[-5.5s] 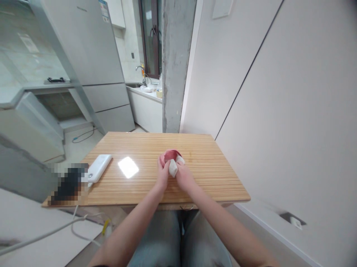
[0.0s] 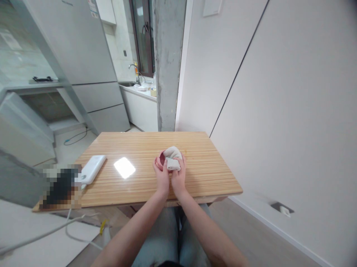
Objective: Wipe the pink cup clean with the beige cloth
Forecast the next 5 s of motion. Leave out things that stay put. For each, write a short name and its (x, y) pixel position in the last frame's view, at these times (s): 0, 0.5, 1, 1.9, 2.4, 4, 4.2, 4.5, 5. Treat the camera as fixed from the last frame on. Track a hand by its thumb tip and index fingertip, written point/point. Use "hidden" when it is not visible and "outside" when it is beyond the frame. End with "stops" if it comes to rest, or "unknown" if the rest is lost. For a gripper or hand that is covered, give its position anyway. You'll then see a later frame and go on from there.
beige cloth: (173, 158) (172, 158) (172, 158) (173, 157) (174, 158) (182, 154) (184, 158) (181, 153) (181, 150)
right hand: (176, 166)/(174, 159) (175, 165)/(172, 159) (176, 165)/(174, 159) (176, 165)/(173, 158) (175, 165)/(173, 159) (178, 158)/(175, 154) (178, 160)/(178, 154) (179, 156)/(175, 155) (179, 155)/(176, 153)

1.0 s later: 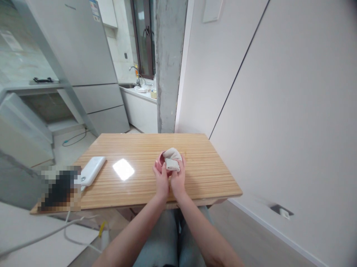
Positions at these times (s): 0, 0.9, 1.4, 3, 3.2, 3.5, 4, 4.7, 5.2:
beige cloth: (172, 159) (174, 159) (174, 160) (182, 156) (184, 159) (181, 155) (181, 152) (182, 158) (185, 159)
right hand: (176, 167)/(174, 161) (176, 167)/(173, 160) (176, 166)/(173, 161) (178, 159)/(175, 156) (179, 161)/(178, 156) (179, 158)/(175, 156) (179, 157)/(176, 155) (179, 162)/(175, 159) (182, 162)/(178, 158)

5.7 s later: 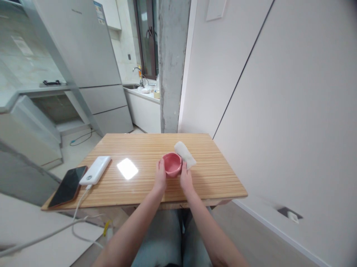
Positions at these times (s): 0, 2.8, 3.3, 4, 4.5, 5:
pink cup: (172, 165) (175, 166) (168, 162) (211, 152) stops
beige cloth: (185, 156) (187, 166) (177, 171) (177, 171) (172, 172) (172, 172)
left hand: (165, 159)/(166, 158) (166, 161)/(168, 160) (160, 159)/(162, 158) (176, 185)/(178, 177) (173, 180)/(176, 181) (171, 175)/(173, 175)
right hand: (182, 162)/(178, 157) (186, 166)/(180, 165) (183, 157)/(185, 159) (217, 150)/(213, 147) (218, 149)/(218, 149) (190, 171)/(188, 165)

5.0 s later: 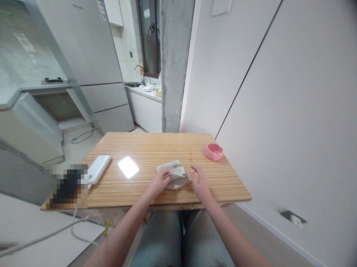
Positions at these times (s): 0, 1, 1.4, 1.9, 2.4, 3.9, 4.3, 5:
beige cloth: (174, 174) (168, 168) (169, 169) (168, 170) (174, 164) (224, 174) stops
left hand: (172, 177)/(174, 177) (148, 168)/(149, 174) (148, 170)/(147, 175) (148, 171)/(145, 164) (173, 166)/(178, 159) (174, 173)/(175, 175) (178, 176)/(181, 174) (178, 174)/(178, 177)
right hand: (193, 172)/(190, 166) (189, 169)/(187, 166) (193, 170)/(191, 167) (187, 171)/(187, 166) (185, 173)/(183, 165) (216, 170)/(214, 164) (178, 171)/(171, 166) (207, 155)/(209, 148)

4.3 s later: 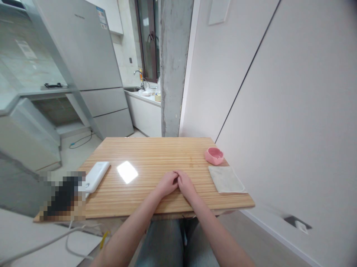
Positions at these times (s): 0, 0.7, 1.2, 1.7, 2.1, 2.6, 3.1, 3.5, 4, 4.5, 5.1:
pink cup: (214, 156) (213, 155) (195, 157) (142, 155) (124, 158) (121, 158) (121, 158) (121, 158) (121, 158) (121, 158) (170, 162)
beige cloth: (226, 179) (226, 179) (226, 179) (226, 179) (225, 180) (160, 184) (113, 186) stops
left hand: (179, 182)/(181, 180) (178, 180)/(178, 183) (178, 174)/(181, 163) (145, 165)/(143, 163) (129, 165)/(127, 161) (147, 172)/(148, 165) (119, 191)/(125, 181) (171, 178)/(174, 173) (178, 174)/(180, 174) (136, 157)/(130, 150) (172, 170)/(174, 169)
right hand: (178, 177)/(171, 172) (207, 159)/(210, 152) (194, 165)/(195, 163) (202, 170)/(202, 162) (220, 177)/(223, 174) (165, 189)/(162, 182) (195, 174)/(191, 171) (181, 173)/(177, 169) (180, 173)/(176, 171) (181, 174)/(177, 174) (186, 168)/(184, 163)

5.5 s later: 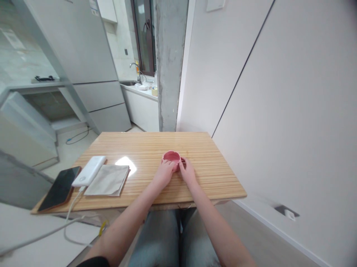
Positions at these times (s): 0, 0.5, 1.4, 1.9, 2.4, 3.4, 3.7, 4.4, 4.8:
pink cup: (172, 161) (171, 162) (172, 162) (171, 163) (166, 159) (164, 159) (167, 164) (166, 160) (166, 159)
beige cloth: (108, 180) (110, 180) (159, 189) (178, 157) (175, 158) (173, 161) stops
left hand: (174, 168)/(177, 167) (108, 174)/(109, 165) (162, 181)/(165, 160) (167, 162)/(166, 157) (166, 160)/(158, 155) (165, 160)/(160, 154) (165, 161)/(165, 155) (167, 161)/(159, 152) (167, 160)/(160, 153)
right hand: (180, 161)/(179, 158) (181, 162)/(179, 158) (167, 181)/(169, 162) (173, 162)/(172, 160) (167, 168)/(166, 167) (170, 169)/(169, 171) stops

